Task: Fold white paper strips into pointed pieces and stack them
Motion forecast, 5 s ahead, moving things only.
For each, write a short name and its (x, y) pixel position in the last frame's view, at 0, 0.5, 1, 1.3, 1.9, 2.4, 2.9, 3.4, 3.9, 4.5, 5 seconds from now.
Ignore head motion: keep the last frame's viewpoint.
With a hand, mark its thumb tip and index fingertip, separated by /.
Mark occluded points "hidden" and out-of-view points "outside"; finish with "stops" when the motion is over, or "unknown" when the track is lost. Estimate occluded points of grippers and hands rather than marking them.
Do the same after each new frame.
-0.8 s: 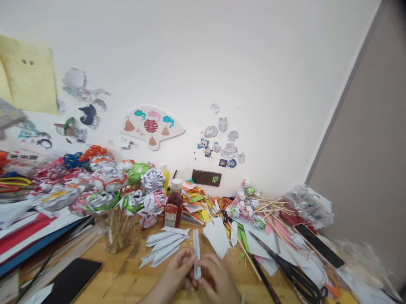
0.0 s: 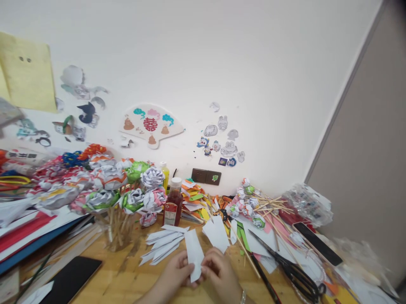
white paper strip: (194, 254) (197, 258) (199, 260) (196, 255) (197, 256) (196, 255) (198, 256) (197, 257) (190, 251) (207, 248) (197, 279)
left hand: (200, 264)/(201, 261) (203, 266)/(203, 264) (201, 263)/(207, 268) (200, 262)/(203, 262) (203, 288)/(204, 263) (205, 284)/(204, 265) (204, 288)/(204, 265) (203, 289)/(204, 266) (203, 270)/(201, 262) (185, 240)/(202, 252) (203, 263)/(202, 274)
right hand: (202, 269)/(202, 271) (200, 275)/(200, 266) (199, 278)/(204, 271) (201, 270)/(203, 271) (201, 271)/(203, 273) (203, 274)/(202, 275) (203, 275)/(201, 276) (203, 276)/(201, 267) (208, 253)/(206, 258) (212, 253)/(209, 261) (205, 263)/(205, 251)

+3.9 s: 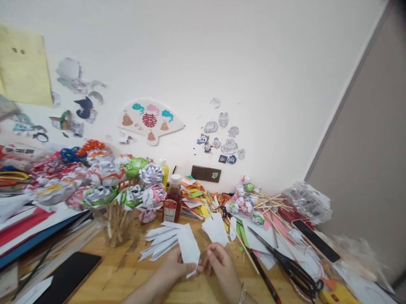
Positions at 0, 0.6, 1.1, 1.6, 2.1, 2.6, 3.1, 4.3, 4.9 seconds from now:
white paper strip: (189, 247) (206, 244) (196, 275) (203, 278) (202, 281) (201, 280) (201, 282) (194, 284) (195, 286)
left hand: (202, 266)/(200, 258) (184, 237)/(201, 249) (202, 260)/(201, 270) (204, 261)/(197, 267) (202, 270)/(195, 273) (198, 254)/(197, 266) (197, 254)/(196, 267) (200, 257)/(195, 270) (203, 260)/(195, 270)
right hand: (207, 250)/(205, 255) (212, 249)/(208, 257) (204, 259)/(204, 247) (206, 259)/(206, 271) (205, 263)/(204, 273) (204, 264)/(195, 257) (205, 265)/(198, 266) (201, 264)/(202, 276) (202, 265)/(203, 276)

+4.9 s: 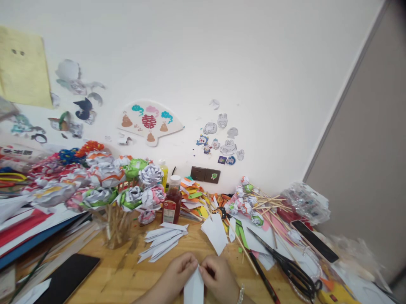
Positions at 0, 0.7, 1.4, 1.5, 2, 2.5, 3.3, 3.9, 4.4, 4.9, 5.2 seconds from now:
white paper strip: (194, 287) (191, 289) (192, 289) (193, 289) (200, 272) (193, 251) (195, 253) (197, 255) (196, 251) stops
left hand: (202, 261)/(194, 272) (198, 261)/(190, 273) (198, 263)/(189, 274) (199, 263)/(187, 275) (205, 273)/(204, 277) (195, 248)/(193, 261) (198, 252)/(199, 262) (202, 262)/(203, 267) (201, 262)/(198, 258) (205, 268)/(203, 268) (205, 271)/(203, 269)
right hand: (201, 266)/(202, 278) (200, 270)/(200, 278) (200, 272)/(201, 281) (200, 272)/(201, 281) (212, 250)/(211, 260) (202, 269)/(197, 271) (202, 265)/(198, 270) (202, 268)/(196, 268) (204, 263)/(203, 266) stops

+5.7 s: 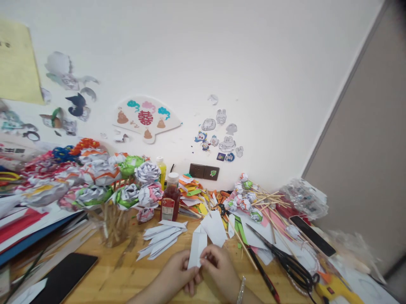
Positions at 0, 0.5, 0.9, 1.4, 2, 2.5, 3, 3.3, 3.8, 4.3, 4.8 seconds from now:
white paper strip: (197, 248) (198, 248) (199, 248) (199, 249) (198, 250) (196, 250) (197, 250) (200, 250) (200, 254) (196, 275) (200, 272)
left hand: (202, 269)/(203, 267) (202, 269)/(203, 265) (205, 266)/(203, 266) (204, 265)/(203, 266) (203, 269)/(201, 266) (204, 263)/(201, 265) (201, 265)/(200, 261) (194, 265)/(196, 264) (193, 246)/(189, 253) (200, 263)/(194, 266) (199, 253)/(192, 266)
right hand: (204, 262)/(201, 261) (205, 262)/(200, 260) (206, 261)/(201, 258) (205, 262)/(200, 258) (205, 264)/(198, 259) (204, 266)/(198, 258) (204, 263)/(201, 256) (219, 241)/(219, 232) (209, 252)/(211, 259) (200, 265)/(200, 266) (202, 258)/(202, 254)

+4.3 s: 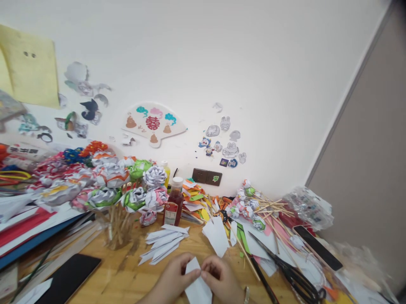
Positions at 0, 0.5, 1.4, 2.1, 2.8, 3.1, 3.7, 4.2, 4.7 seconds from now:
white paper strip: (197, 283) (202, 279) (203, 285) (204, 288) (203, 292) (204, 293) (204, 297) (201, 280) (198, 263)
left hand: (202, 270)/(195, 273) (201, 260)/(194, 272) (201, 260)/(194, 273) (203, 262)/(195, 278) (201, 265)/(195, 275) (200, 263)/(194, 275) (202, 271)/(198, 281) (195, 255)/(191, 265) (194, 250)/(191, 257)
right hand: (202, 272)/(202, 273) (204, 265)/(204, 260) (206, 263)/(201, 261) (204, 268)/(200, 262) (202, 270)/(202, 276) (202, 270)/(202, 277) (201, 273)/(203, 282) (209, 257)/(206, 270) (206, 259)/(202, 261)

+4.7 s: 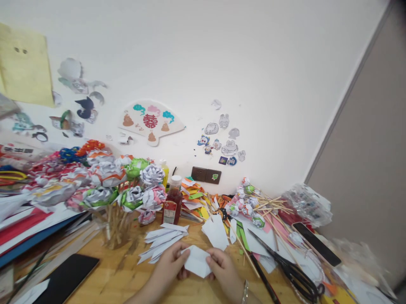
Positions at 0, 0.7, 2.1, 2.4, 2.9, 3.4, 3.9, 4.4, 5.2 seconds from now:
white paper strip: (197, 261) (198, 252) (203, 244) (202, 246) (201, 247) (203, 246) (200, 244) (201, 245) (202, 248)
left hand: (193, 248)/(190, 256) (191, 245)/(188, 253) (194, 250)/(193, 255) (198, 256)/(198, 254) (197, 256)/(199, 261) (196, 255)/(198, 256) (196, 250)/(197, 257) (194, 250)/(195, 258) (197, 253)/(200, 258)
right hand: (205, 257)/(202, 259) (210, 253)/(210, 246) (213, 250)/(212, 256) (210, 256)/(207, 255) (206, 261)/(201, 258) (208, 259)/(205, 254) (213, 253)/(213, 255) (212, 254)/(213, 257) (209, 258)/(206, 262)

